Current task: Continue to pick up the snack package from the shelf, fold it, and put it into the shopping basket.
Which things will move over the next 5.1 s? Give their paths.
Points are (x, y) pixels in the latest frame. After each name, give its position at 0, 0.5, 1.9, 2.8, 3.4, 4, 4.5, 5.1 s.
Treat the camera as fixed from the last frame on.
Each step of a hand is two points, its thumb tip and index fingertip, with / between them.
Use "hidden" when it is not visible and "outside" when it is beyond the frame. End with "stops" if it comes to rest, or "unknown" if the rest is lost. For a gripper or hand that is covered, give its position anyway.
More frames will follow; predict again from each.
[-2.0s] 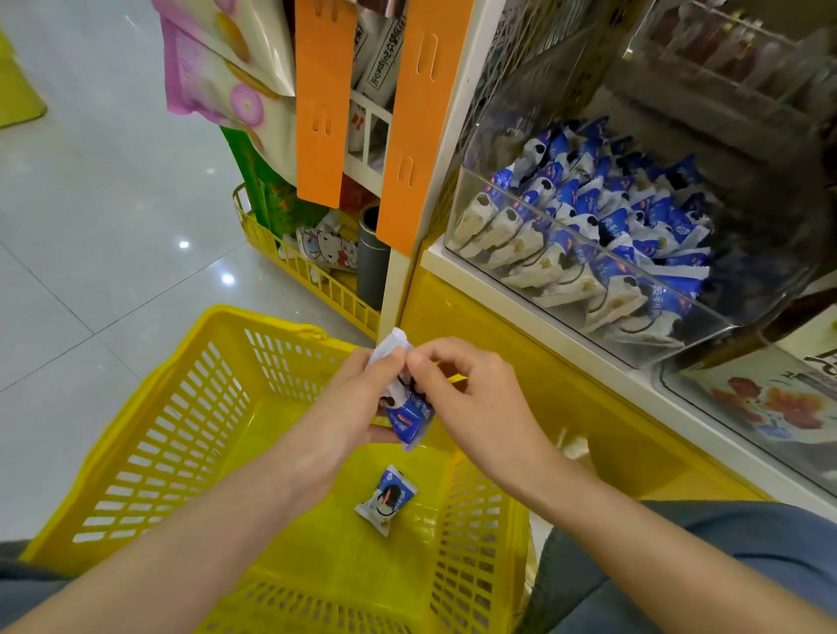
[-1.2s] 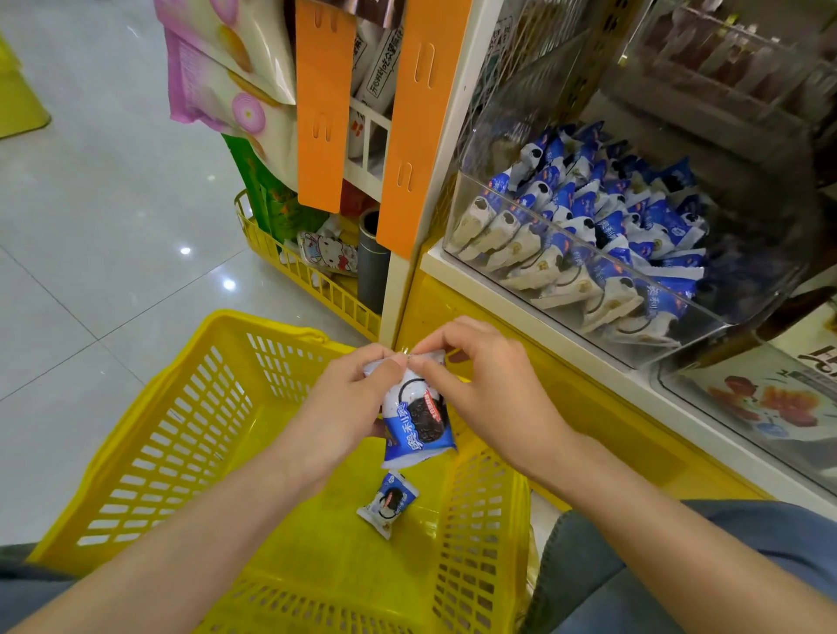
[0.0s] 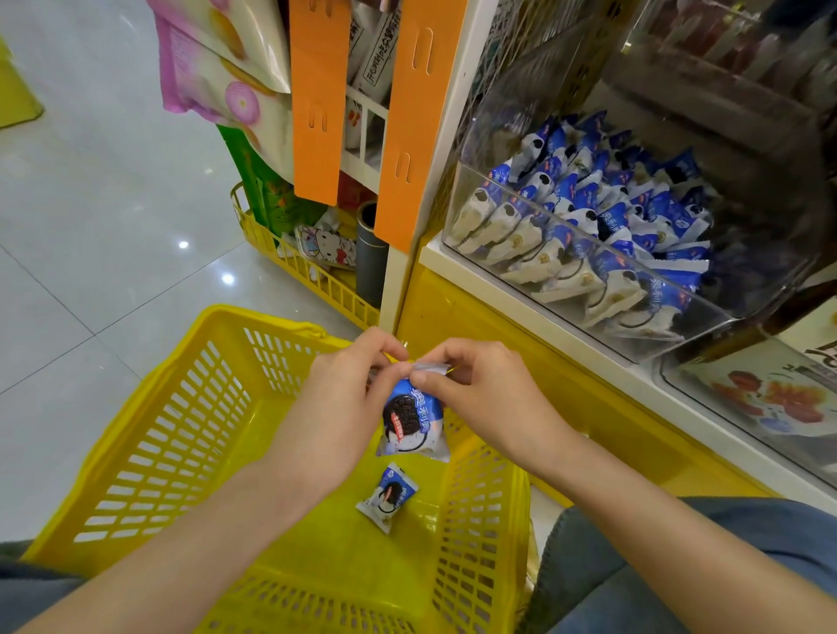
blue and white cookie packet: (412, 414) (419, 375) (414, 362) (412, 366) (421, 397) (427, 399) (424, 403) (411, 387)
left hand: (406, 359)/(406, 362) (392, 344)/(392, 357) (404, 354)/(402, 335) (428, 369)/(400, 363) (423, 403)/(416, 392) (422, 387)/(407, 393) (432, 384)/(415, 375) (393, 357)/(394, 340)
right hand: (405, 370)/(406, 373) (424, 343)/(428, 348) (405, 367)/(422, 346) (415, 348)/(426, 332) (422, 386)/(424, 378) (434, 366)/(440, 370) (424, 359)/(418, 371) (395, 381)/(401, 355)

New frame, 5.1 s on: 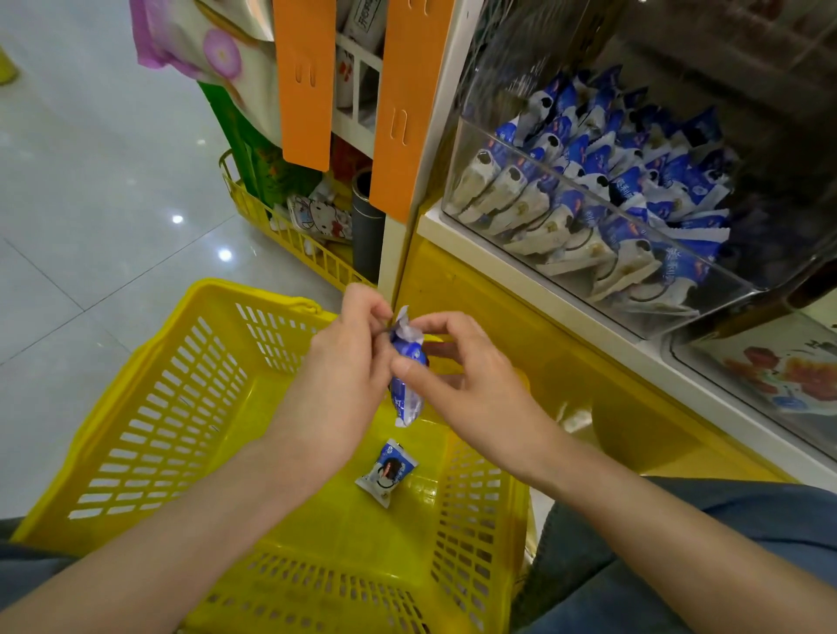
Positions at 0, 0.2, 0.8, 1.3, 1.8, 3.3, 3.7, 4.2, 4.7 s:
blue and white cookie packet: (408, 365) (415, 358) (401, 316) (419, 279) (462, 249) (482, 260) (529, 256) (594, 83) (538, 128)
blue and white cookie packet: hidden hidden hidden hidden hidden (465, 313) (469, 297) (437, 267) (448, 275)
left hand: (389, 333)/(390, 315) (392, 340)/(386, 312) (376, 317)/(400, 307) (424, 305)/(433, 284) (464, 254)/(459, 244) (511, 302)/(502, 285) (511, 284)/(502, 277) (464, 254)/(464, 243) (474, 261)/(467, 247)
right hand: (391, 358)/(398, 330) (397, 363)/(405, 317) (390, 340)/(392, 282) (413, 326)/(420, 279) (575, 94)/(564, 86) (471, 329)/(477, 298) (510, 269)/(506, 269) (596, 79)/(591, 105) (518, 115)/(536, 133)

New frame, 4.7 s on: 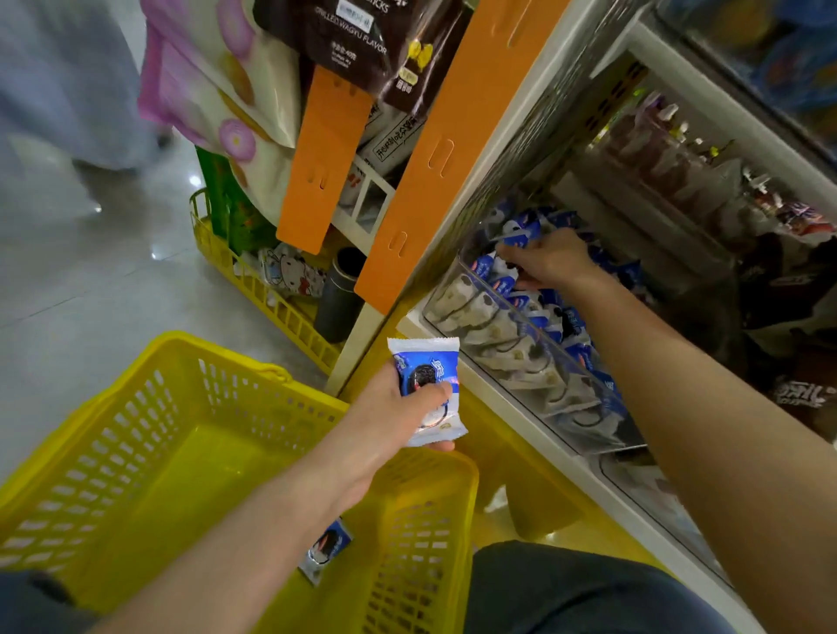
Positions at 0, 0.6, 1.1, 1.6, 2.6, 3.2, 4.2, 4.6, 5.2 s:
blue and white cookie packet: (428, 388) (427, 412) (392, 457) (405, 413) (383, 463) (392, 476) (383, 410) (380, 426) (377, 451)
left hand: (453, 382)/(446, 363) (437, 385)/(440, 375) (394, 387)/(397, 410) (408, 414)/(394, 401) (377, 414)/(384, 417) (377, 407)/(391, 426) (369, 404)/(374, 384) (391, 425)/(385, 403) (376, 426)/(372, 424)
right hand: (495, 244)/(508, 258) (496, 304)/(485, 297) (392, 398)/(392, 413) (430, 371)/(430, 382) (381, 416)/(383, 408) (384, 423)/(387, 421) (397, 399)/(394, 384) (400, 395)/(401, 420) (380, 427)/(399, 441)

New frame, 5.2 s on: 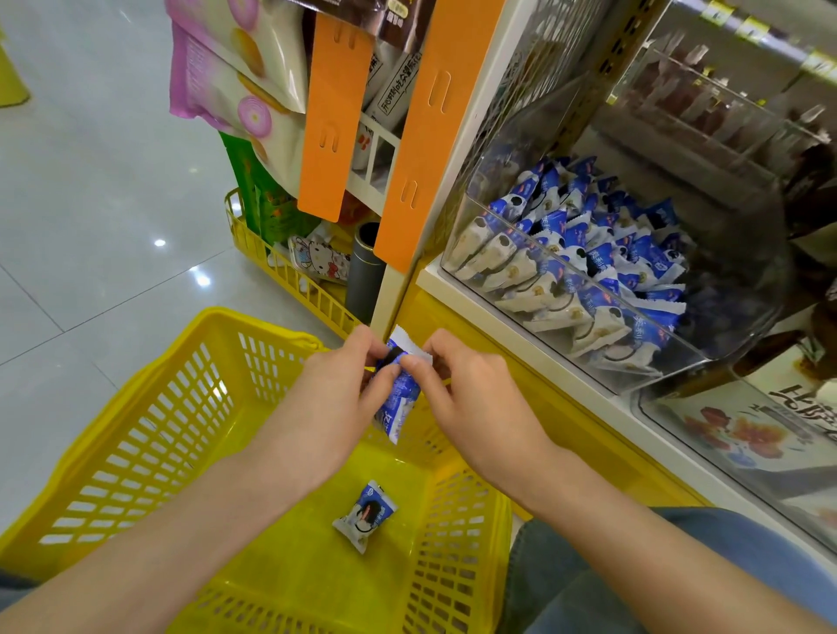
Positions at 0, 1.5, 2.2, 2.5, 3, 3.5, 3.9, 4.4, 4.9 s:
blue and white cookie packet: (399, 383) (401, 347) (431, 306) (432, 284) (443, 291) (415, 246) (489, 276) (575, 172) (539, 207)
blue and white cookie packet: hidden hidden hidden hidden (554, 205) (469, 278) (445, 307) (440, 285) (447, 285)
left hand: (397, 362)/(393, 360) (376, 316)/(405, 330) (435, 311)/(448, 305) (437, 283)/(447, 276) (454, 289)/(456, 286) (470, 255)/(488, 271) (484, 311)/(489, 278) (452, 271)/(467, 257) (460, 271)/(465, 249)
right hand: (398, 354)/(419, 371) (388, 341)/(406, 309) (478, 253)/(459, 275) (560, 185)/(561, 192) (549, 202)/(569, 224) (480, 248)/(473, 255) (484, 265)/(459, 275) (588, 153)/(596, 182) (543, 188)/(556, 208)

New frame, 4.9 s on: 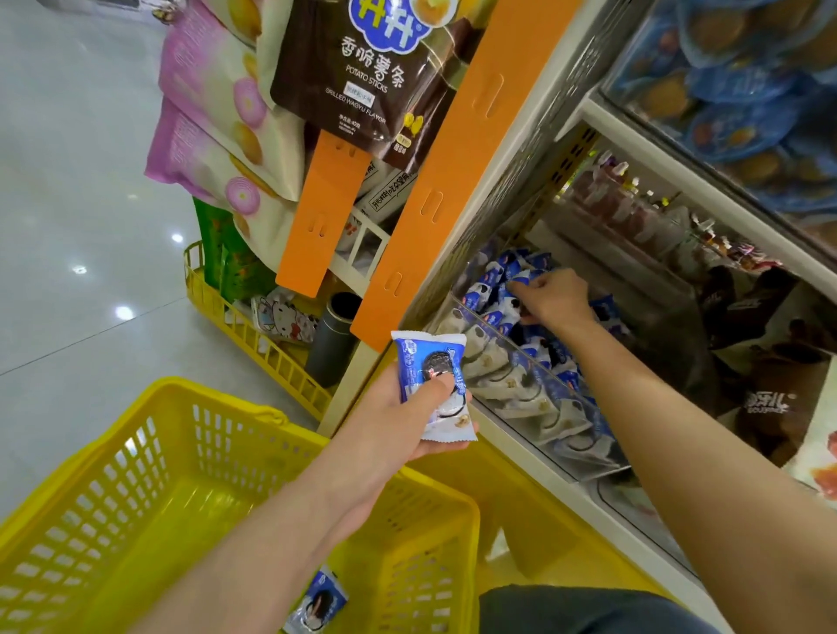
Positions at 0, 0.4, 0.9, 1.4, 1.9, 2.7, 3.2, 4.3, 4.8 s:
blue and white cookie packet: (434, 384) (434, 386) (421, 422) (409, 459) (399, 415) (392, 478) (387, 417) (395, 454) (390, 446)
left hand: (449, 374)/(450, 348) (451, 377)/(453, 357) (439, 421)/(440, 383) (403, 393)/(407, 424) (377, 394)/(376, 386) (391, 410)/(399, 426) (348, 387)/(398, 438) (390, 424)/(394, 425) (367, 408)/(391, 416)
right hand: (510, 282)/(522, 302) (510, 276)/(528, 288) (430, 382)/(424, 388) (413, 413)/(413, 411) (430, 419)/(432, 423) (399, 421)/(399, 431) (404, 428)/(402, 425) (397, 423)/(409, 435) (387, 426)/(393, 395)

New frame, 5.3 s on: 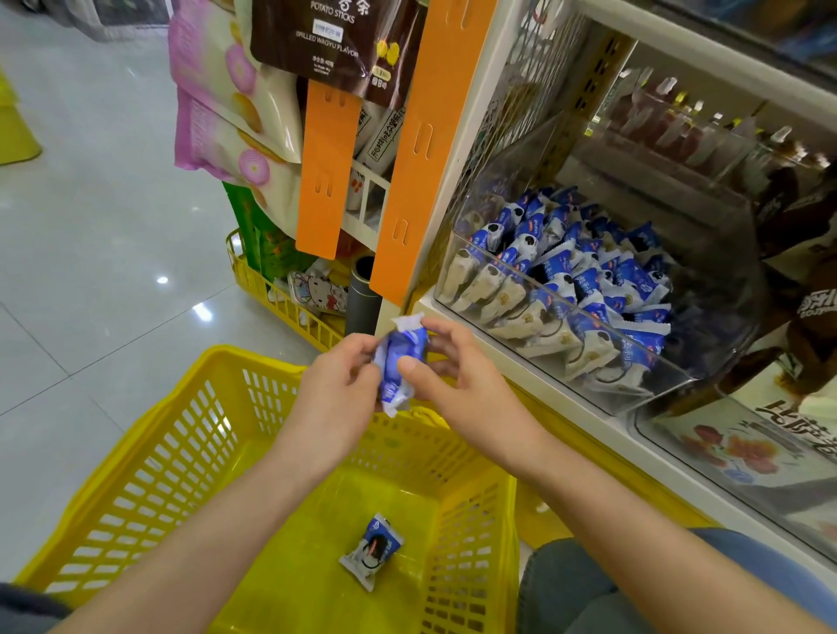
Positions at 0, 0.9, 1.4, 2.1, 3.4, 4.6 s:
blue and white cookie packet: (402, 362) (430, 313) (440, 304) (436, 278) (542, 250) hidden
blue and white cookie packet: hidden hidden (556, 255) (427, 339) (432, 329) (420, 398)
left hand: (377, 357)/(405, 349) (426, 307)/(440, 308) (435, 299)/(445, 297) (460, 327)/(464, 311) (449, 313)/(441, 285) (416, 341)/(419, 361)
right hand: (400, 355)/(413, 312) (559, 216)/(545, 212) (544, 255)/(561, 270) (468, 285)/(455, 281) (525, 239)/(546, 249) (415, 347)/(420, 354)

